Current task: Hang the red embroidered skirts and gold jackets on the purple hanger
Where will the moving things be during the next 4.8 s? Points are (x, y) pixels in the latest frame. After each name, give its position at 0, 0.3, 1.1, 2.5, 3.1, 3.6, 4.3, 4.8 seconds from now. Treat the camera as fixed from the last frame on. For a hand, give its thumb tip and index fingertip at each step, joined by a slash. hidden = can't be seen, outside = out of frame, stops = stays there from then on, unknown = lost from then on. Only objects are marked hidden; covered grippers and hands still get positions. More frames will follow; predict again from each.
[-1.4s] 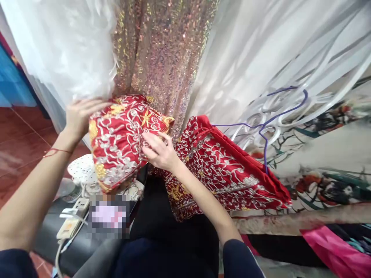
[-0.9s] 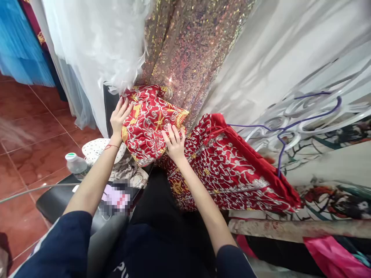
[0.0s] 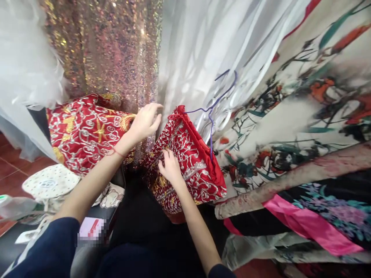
red embroidered skirt: (188, 166) (191, 167) (206, 170) (209, 168) (208, 168) (206, 168) (202, 168) (202, 168)
left hand: (160, 115)/(163, 108) (180, 110)/(176, 118) (182, 137)/(175, 141) (183, 139)/(176, 139) (180, 144)/(178, 139) (175, 147)/(177, 139) (165, 146)/(176, 139) (181, 148)/(175, 142)
right hand: (162, 160)/(161, 150) (178, 161)/(176, 156) (187, 168)/(181, 176) (177, 170)/(176, 170) (177, 159)/(178, 146) (171, 161)/(173, 155) (206, 170)/(201, 175) (191, 168)/(188, 170)

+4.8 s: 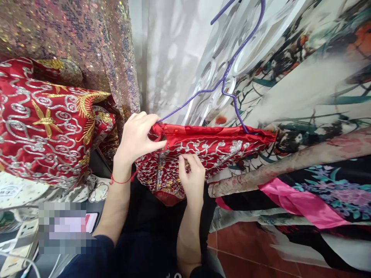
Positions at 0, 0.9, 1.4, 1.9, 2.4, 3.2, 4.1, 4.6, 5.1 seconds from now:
red embroidered skirt: (194, 154) (198, 153) (198, 153) (198, 155) (196, 154) (191, 155) (183, 155) (180, 158) (182, 162)
left hand: (168, 136)/(160, 129) (177, 125)/(155, 135) (175, 122)/(154, 135) (176, 125)/(156, 135) (178, 127)/(157, 133) (174, 124)/(157, 132) (151, 115)/(136, 97) (126, 108)/(125, 109) (136, 120)/(135, 118)
right hand: (182, 158)/(178, 160) (162, 139)/(161, 144) (162, 137)/(163, 138) (165, 143)/(160, 148) (161, 159)/(156, 162) (191, 150)/(189, 149) (205, 134)/(203, 129) (220, 139)/(214, 134) (225, 161)/(225, 159)

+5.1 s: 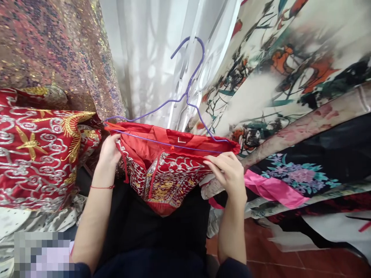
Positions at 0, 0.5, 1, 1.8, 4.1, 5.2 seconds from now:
red embroidered skirt: (168, 168) (171, 179) (167, 193) (167, 186) outside outside
left hand: (122, 135)/(122, 133) (139, 150)/(139, 150) (113, 169)/(118, 172) (150, 162)/(152, 163) outside outside
right hand: (204, 161)/(204, 160) (186, 189)/(191, 190) (177, 184)/(178, 185) (171, 168)/(175, 159) (33, 154)/outside (36, 147)/(1, 124)

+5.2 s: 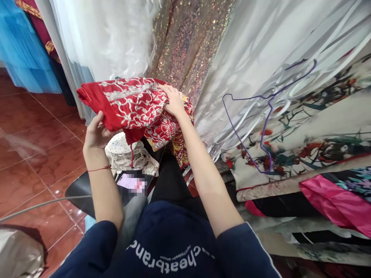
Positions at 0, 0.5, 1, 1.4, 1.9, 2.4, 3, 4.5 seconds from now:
red embroidered skirt: (134, 110) (151, 104) (250, 116) (218, 151) (219, 159) (232, 155) (232, 155) (241, 156)
left hand: (104, 110)/(113, 110) (134, 118)/(146, 110) (232, 115)/(239, 108) (213, 128)/(215, 130) (212, 123)/(213, 125) (237, 117)/(233, 119) (227, 116)/(218, 118) (233, 129)/(225, 132)
right hand: (164, 105)/(157, 88) (189, 90)/(178, 89) (217, 138)/(225, 126) (237, 156)/(229, 149) (238, 174)/(235, 172) (248, 176)/(244, 176) (267, 170)/(260, 168) (274, 130)/(266, 131)

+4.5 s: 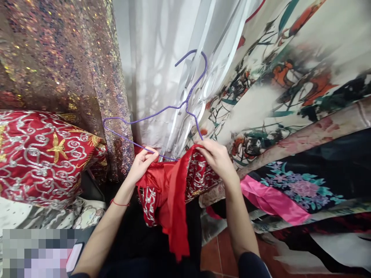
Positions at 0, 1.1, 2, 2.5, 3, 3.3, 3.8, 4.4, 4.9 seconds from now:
red embroidered skirt: (174, 189) (169, 182) (169, 176) (170, 173) (168, 172) (176, 172) (172, 174) (171, 166) (174, 172)
left hand: (160, 154)/(156, 156) (140, 170)/(138, 172) unknown
right hand: (197, 147)/(193, 148) (196, 144)/(199, 142) (197, 147)/(201, 147) (198, 154)/(201, 155) (202, 153)/(212, 163) (207, 151)/(215, 159) (198, 157)/(209, 167) (216, 141)/(212, 137) (181, 136)/(173, 137)

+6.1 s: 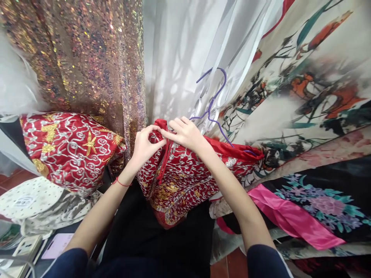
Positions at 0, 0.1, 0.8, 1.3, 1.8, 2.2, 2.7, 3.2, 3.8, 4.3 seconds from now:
red embroidered skirt: (185, 174) (185, 174) (189, 182) (186, 180) (184, 176) (186, 177) (189, 176) (189, 174) stops
purple wire hanger: (208, 113) (209, 114) (219, 111) (214, 111) (209, 111) (210, 112) (206, 109) (209, 111) (206, 111) (209, 111)
left hand: (164, 140)/(161, 133) (165, 140)/(162, 134) (176, 145)/(170, 143) (168, 140)/(163, 138) (159, 134)/(164, 126) (151, 134)/(158, 136) (149, 132)/(155, 134) (148, 136)/(154, 133) (148, 129)/(140, 128) (160, 130)/(162, 132)
right hand: (170, 130)/(161, 133) (171, 129)/(164, 134) (179, 102)/(172, 109) (208, 200)/(207, 171) (249, 185)/(243, 186) (263, 189)/(256, 187) (273, 176)/(267, 174) (243, 150)/(245, 157) (230, 154)/(242, 166) (232, 153)/(235, 159)

